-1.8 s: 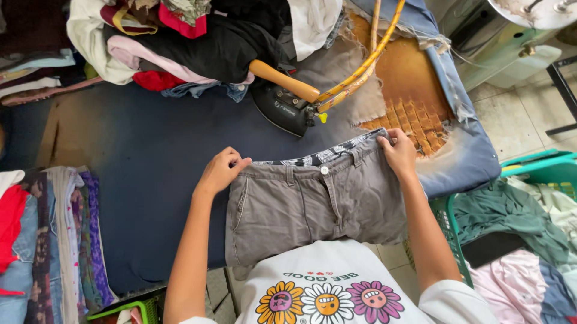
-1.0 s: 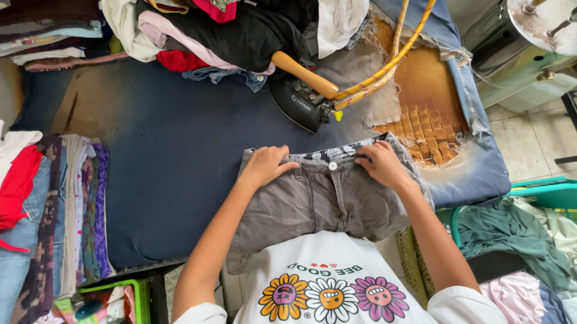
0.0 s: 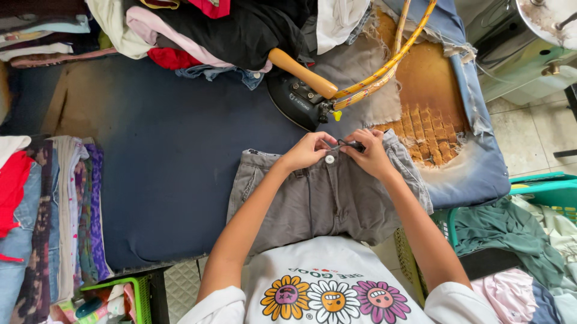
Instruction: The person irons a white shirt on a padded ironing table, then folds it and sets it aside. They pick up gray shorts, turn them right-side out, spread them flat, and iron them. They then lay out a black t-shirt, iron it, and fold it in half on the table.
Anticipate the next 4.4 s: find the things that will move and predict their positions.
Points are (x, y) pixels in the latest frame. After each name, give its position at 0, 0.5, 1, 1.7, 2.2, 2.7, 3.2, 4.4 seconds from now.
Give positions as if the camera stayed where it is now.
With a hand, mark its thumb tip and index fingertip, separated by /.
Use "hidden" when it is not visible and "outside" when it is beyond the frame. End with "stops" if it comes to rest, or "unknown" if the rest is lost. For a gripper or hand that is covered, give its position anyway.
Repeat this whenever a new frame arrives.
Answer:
black steam iron with wooden handle: (300, 97) (300, 97) (300, 97) (298, 100) (376, 141) (378, 160) (292, 168) (285, 118)
left hand: (327, 153)/(335, 144) (331, 156)/(328, 150) (269, 146)/(264, 141) (251, 160)/(249, 160) (247, 163)/(249, 158) (241, 158)/(239, 152) (225, 188)/(208, 170) (270, 162)/(264, 155)
right hand: (342, 149)/(348, 143) (367, 150)/(371, 139) (384, 148)/(395, 146) (308, 99)/(319, 77) (403, 150)/(389, 129) (404, 155)/(398, 145) (316, 156)/(312, 149) (287, 177)/(288, 166)

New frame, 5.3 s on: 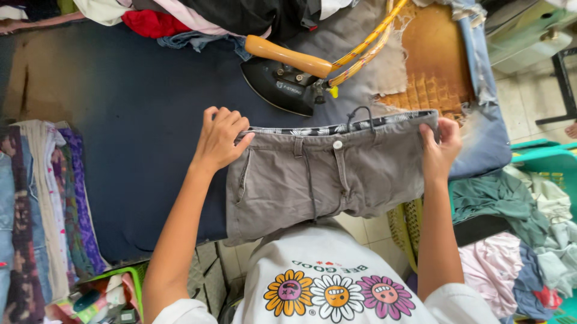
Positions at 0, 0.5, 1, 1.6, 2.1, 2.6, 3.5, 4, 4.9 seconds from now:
gray shorts: (332, 176) (436, 209) (295, 145) (245, 132) (253, 126) (235, 110) (330, 153) (328, 94) (308, 150)
left hand: (253, 135)/(245, 131) (326, 226)/(308, 222) (202, 256)/(189, 274) (190, 192)/(181, 198) (178, 185)/(187, 183) (162, 121)/(162, 127) (189, 82)/(194, 91) (173, 138)/(166, 143) (223, 211)/(208, 211)
right hand: (422, 124)/(434, 122) (561, 207)/(571, 205) (262, 20)/(275, 14) (345, 156)/(352, 155) (383, 120)/(384, 100) (278, 29)/(291, 31) (482, 112)/(483, 122) (473, 160)/(477, 168) (403, 181)/(406, 179)

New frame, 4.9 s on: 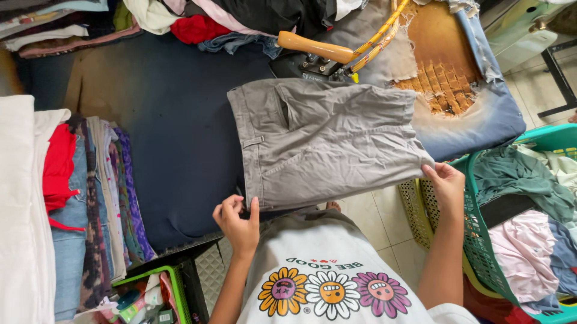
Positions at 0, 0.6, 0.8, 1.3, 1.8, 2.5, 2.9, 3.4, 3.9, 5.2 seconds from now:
gray shorts: (329, 142) (321, 148) (321, 153) (321, 147) stops
black steam iron with wooden handle: (311, 65) (311, 65) (311, 65) (311, 65) (311, 65) (311, 65) (311, 65) (311, 65) (311, 65) (356, 82)
left hand: (257, 199)/(243, 200) (290, 178)/(267, 155) (242, 131)/(223, 132) (210, 90)/(208, 104) (219, 91)/(221, 113) (308, 159)/(308, 135) (319, 180)/(313, 144) (322, 170)/(309, 138) (344, 160)/(332, 129) (226, 98)/(224, 114)
right hand: (422, 166)/(424, 164) (374, 151)/(386, 128) (411, 103)/(408, 103) (403, 88)/(401, 101) (403, 89)/(416, 89) (397, 168)/(409, 164) (419, 164)/(417, 168) (409, 160)/(427, 134) (385, 108)/(392, 96) (377, 80)/(363, 53)

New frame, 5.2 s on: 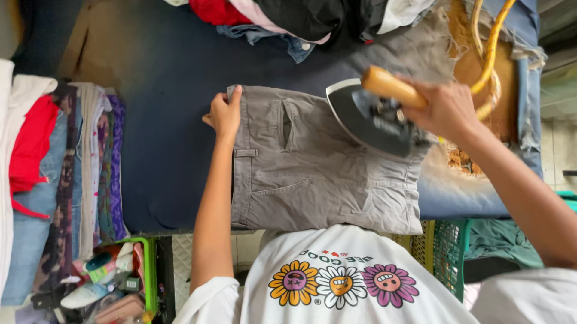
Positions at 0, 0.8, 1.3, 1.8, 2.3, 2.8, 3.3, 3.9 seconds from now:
gray shorts: (323, 164) (326, 169) (326, 169) (326, 169) (326, 169) (326, 169) (326, 169) (313, 172)
black steam iron with wooden handle: (379, 117) (383, 164) (351, 129) (438, 176) (463, 175) (473, 181) stops
left hand: (239, 85)/(233, 99) (217, 136)/(197, 112) (245, 203)/(233, 193) (225, 196)/(220, 181) (361, 219)/(371, 186) (335, 175)/(324, 142) (342, 149)/(336, 124) (393, 135)/(394, 122)
right hand: (405, 113)/(399, 79) (403, 154)/(407, 150) (372, 113)/(374, 109) (453, 167)/(465, 152) (465, 156)/(483, 148) (376, 222)/(376, 189) (392, 194)/(401, 188) (382, 214)/(393, 213)

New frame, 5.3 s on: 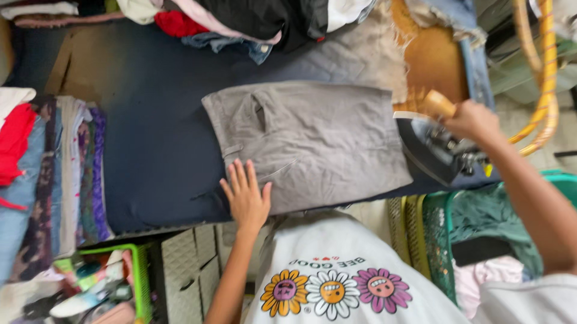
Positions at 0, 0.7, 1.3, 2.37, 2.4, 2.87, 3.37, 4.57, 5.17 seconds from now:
gray shorts: (311, 144) (311, 144) (311, 144) (311, 144) (311, 144) (330, 141) (377, 6) (331, 118) (319, 148)
black steam iron with wooden handle: (437, 147) (318, 168) (325, 134) (448, 148) stops
left hand: (269, 183)/(247, 161) (160, 164)/(166, 141) (178, 176)/(176, 161) (370, 202)/(369, 185) (373, 204)/(372, 188) (340, 179)/(338, 169) outside (273, 138)/(267, 139) (255, 167)/(246, 165)
right hand: (437, 125)/(451, 118) (328, 171)/(327, 159) (343, 126)/(339, 115) (412, 123)/(421, 99) (399, 119)/(407, 91) (414, 115)/(415, 92) (507, 12)/outside (383, 136)/(397, 135) (378, 162)/(389, 162)

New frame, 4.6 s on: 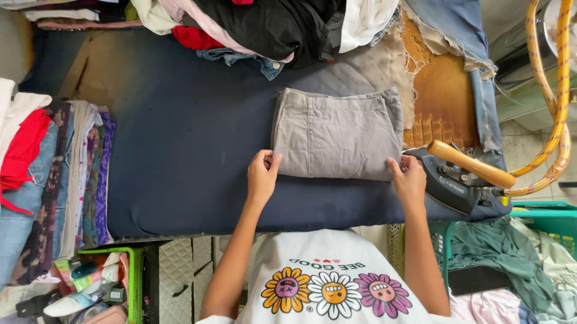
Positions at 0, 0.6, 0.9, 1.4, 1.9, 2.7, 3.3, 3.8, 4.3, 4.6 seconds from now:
gray shorts: (337, 137) (323, 166) stops
black steam iron with wooden handle: (453, 180) (453, 180) (453, 180) (453, 180) (428, 143) (352, 193) (407, 167) (432, 188) (441, 173) (444, 171)
left hand: (279, 153)/(273, 153) (259, 180)/(250, 177) (303, 171)/(291, 145) (295, 161)/(278, 135) (263, 197)/(257, 201) (146, 223)/(149, 225) (162, 207)/(165, 207) (253, 157)/(249, 147) (275, 134)/(262, 120) (289, 129)/(264, 120)
right hand: (388, 158)/(403, 157) (382, 185)/(392, 185) (339, 170)/(354, 146) (355, 176)/(371, 148) (445, 130)/(462, 131) (374, 187)/(373, 176) (424, 150)/(431, 143) (440, 167)/(447, 168) (449, 155)/(467, 153) (372, 181)/(396, 157)

